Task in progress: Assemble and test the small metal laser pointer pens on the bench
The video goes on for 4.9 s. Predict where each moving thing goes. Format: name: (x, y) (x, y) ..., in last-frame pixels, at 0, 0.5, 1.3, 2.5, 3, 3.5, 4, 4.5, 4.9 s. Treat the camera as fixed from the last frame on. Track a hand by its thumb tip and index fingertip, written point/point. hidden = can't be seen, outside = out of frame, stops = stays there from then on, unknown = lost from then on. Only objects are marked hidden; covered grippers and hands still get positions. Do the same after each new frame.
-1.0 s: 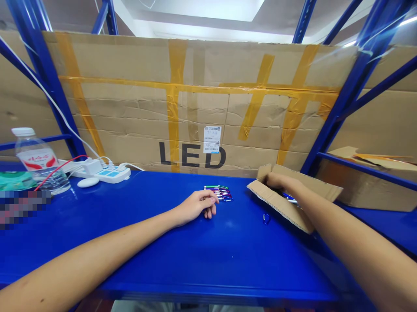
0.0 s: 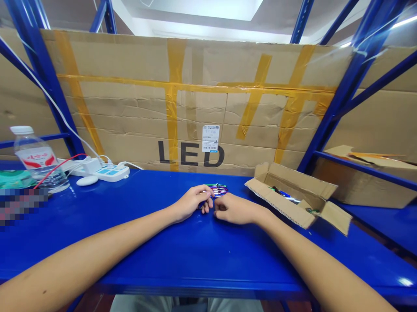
small metal end cap: hidden hidden (230, 203) (215, 194) stops
right hand: (218, 215)/(219, 217) (219, 214)/(215, 210) (235, 209)/(228, 207) (214, 194)/(218, 197) (217, 196)/(218, 205) (217, 199)/(219, 206) (214, 197)/(221, 203) (213, 199)/(218, 204) (215, 195)/(220, 200)

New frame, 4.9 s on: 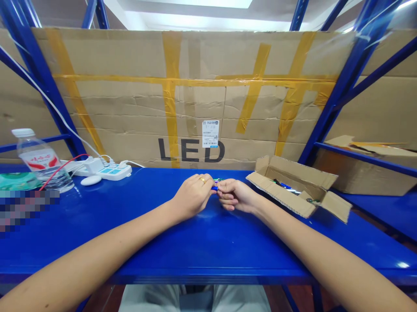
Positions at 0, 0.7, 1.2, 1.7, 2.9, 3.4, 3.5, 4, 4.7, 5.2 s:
small metal end cap: (218, 189) (218, 189) hidden hidden (219, 187) hidden hidden hidden (236, 209) (236, 209)
small metal end cap: (222, 205) (222, 205) (222, 205) (222, 205) (222, 205) (222, 205) (222, 205) (223, 204) (216, 184) (218, 188)
right hand: (216, 189)/(222, 193) (215, 189)/(222, 195) (217, 190)/(224, 194) (213, 193)/(220, 197) (217, 189)/(224, 193) (235, 207)/(241, 207) (233, 207)/(240, 207) (228, 203)/(229, 202) (219, 184)/(216, 184) (224, 186)/(219, 192)

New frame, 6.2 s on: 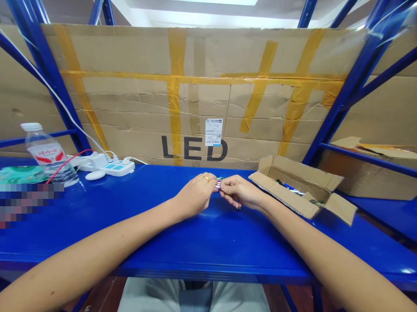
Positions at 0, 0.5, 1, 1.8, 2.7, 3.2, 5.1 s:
blue laser pointer barrel: (216, 186) (214, 187) (215, 186) (216, 186) hidden hidden (194, 185)
left hand: (215, 188)/(217, 189) (217, 190)/(220, 187) (213, 189)/(213, 193) (216, 187)/(217, 190) (212, 189)/(213, 195) (209, 189)/(209, 194) (200, 179)/(198, 184)
right hand: (218, 187)/(222, 195) (217, 187)/(223, 196) (217, 189)/(222, 196) (221, 184)/(228, 190) (231, 199)/(248, 211) (239, 211)/(244, 216) (292, 198)/(293, 196)

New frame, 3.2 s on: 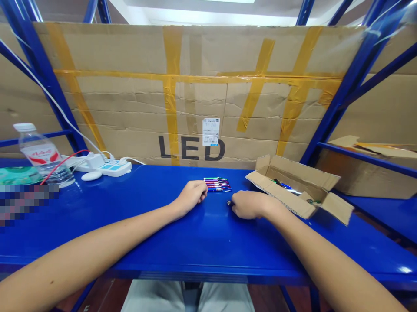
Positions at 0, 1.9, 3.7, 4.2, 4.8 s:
small open cardboard box: (291, 186) (289, 184) hidden (270, 182) (270, 182)
left hand: (205, 189)/(205, 194) (196, 179)/(193, 184) (197, 183)/(196, 189) stops
right hand: (235, 211)/(240, 216) (288, 197)/(289, 196) unknown

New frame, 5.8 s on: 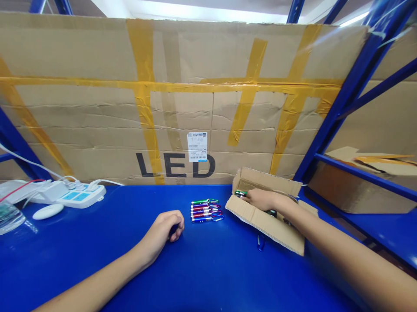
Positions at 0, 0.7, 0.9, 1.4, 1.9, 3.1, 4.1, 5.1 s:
right hand: (243, 202)/(249, 209) (243, 197)/(245, 203) (244, 197)/(244, 202) (245, 196)/(251, 201) (238, 197)/(238, 197) (238, 203)/(239, 205) (246, 192)/(260, 194) (255, 183)/(257, 186)

